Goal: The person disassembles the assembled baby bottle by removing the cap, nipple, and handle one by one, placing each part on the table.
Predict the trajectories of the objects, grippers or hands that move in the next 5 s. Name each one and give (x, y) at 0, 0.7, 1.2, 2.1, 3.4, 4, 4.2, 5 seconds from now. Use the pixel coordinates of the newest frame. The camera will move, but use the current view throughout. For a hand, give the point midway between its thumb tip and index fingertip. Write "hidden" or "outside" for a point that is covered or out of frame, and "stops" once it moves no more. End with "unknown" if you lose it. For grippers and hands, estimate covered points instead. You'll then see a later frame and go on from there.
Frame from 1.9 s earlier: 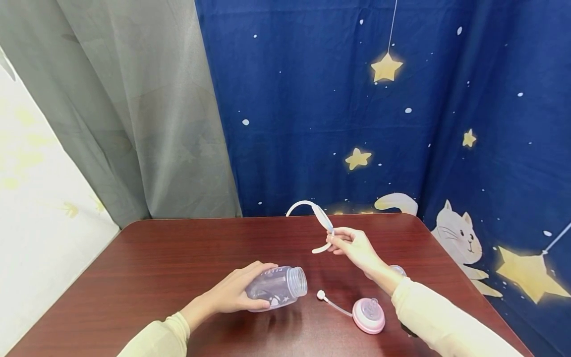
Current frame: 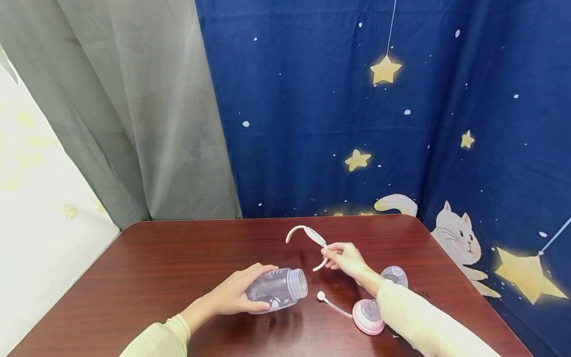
white curved bottle handle: (315, 236) (315, 243) (317, 248) stops
right hand: (317, 253) (318, 260) (320, 263) (321, 266) (322, 265) (327, 259) (328, 257) (340, 243)

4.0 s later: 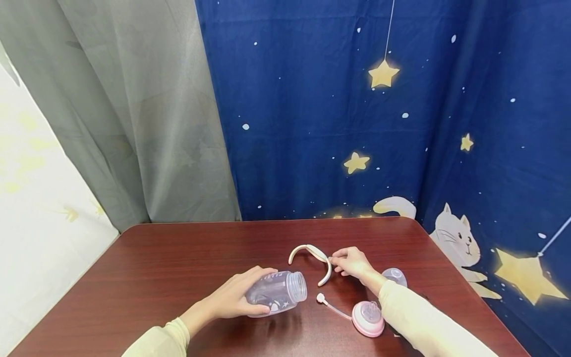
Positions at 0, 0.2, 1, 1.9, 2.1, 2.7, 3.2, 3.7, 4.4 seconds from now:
clear baby bottle body: (275, 293) (275, 292) (275, 291) (277, 285) (277, 282) (272, 274) (273, 277) stops
left hand: (269, 293) (268, 292) (268, 291) (269, 285) (268, 282) (263, 273) (265, 276) (267, 281) (267, 281)
right hand: (326, 260) (328, 259) (339, 245) (340, 238) (339, 238) (339, 236) (342, 237) (345, 239) (344, 246)

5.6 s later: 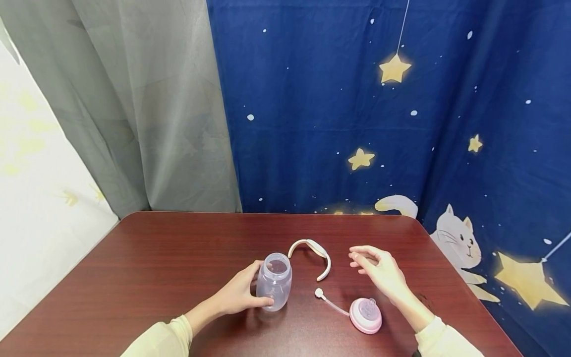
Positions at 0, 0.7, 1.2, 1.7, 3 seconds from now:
left hand: (268, 284) (269, 287) (271, 289) (271, 289) (257, 275)

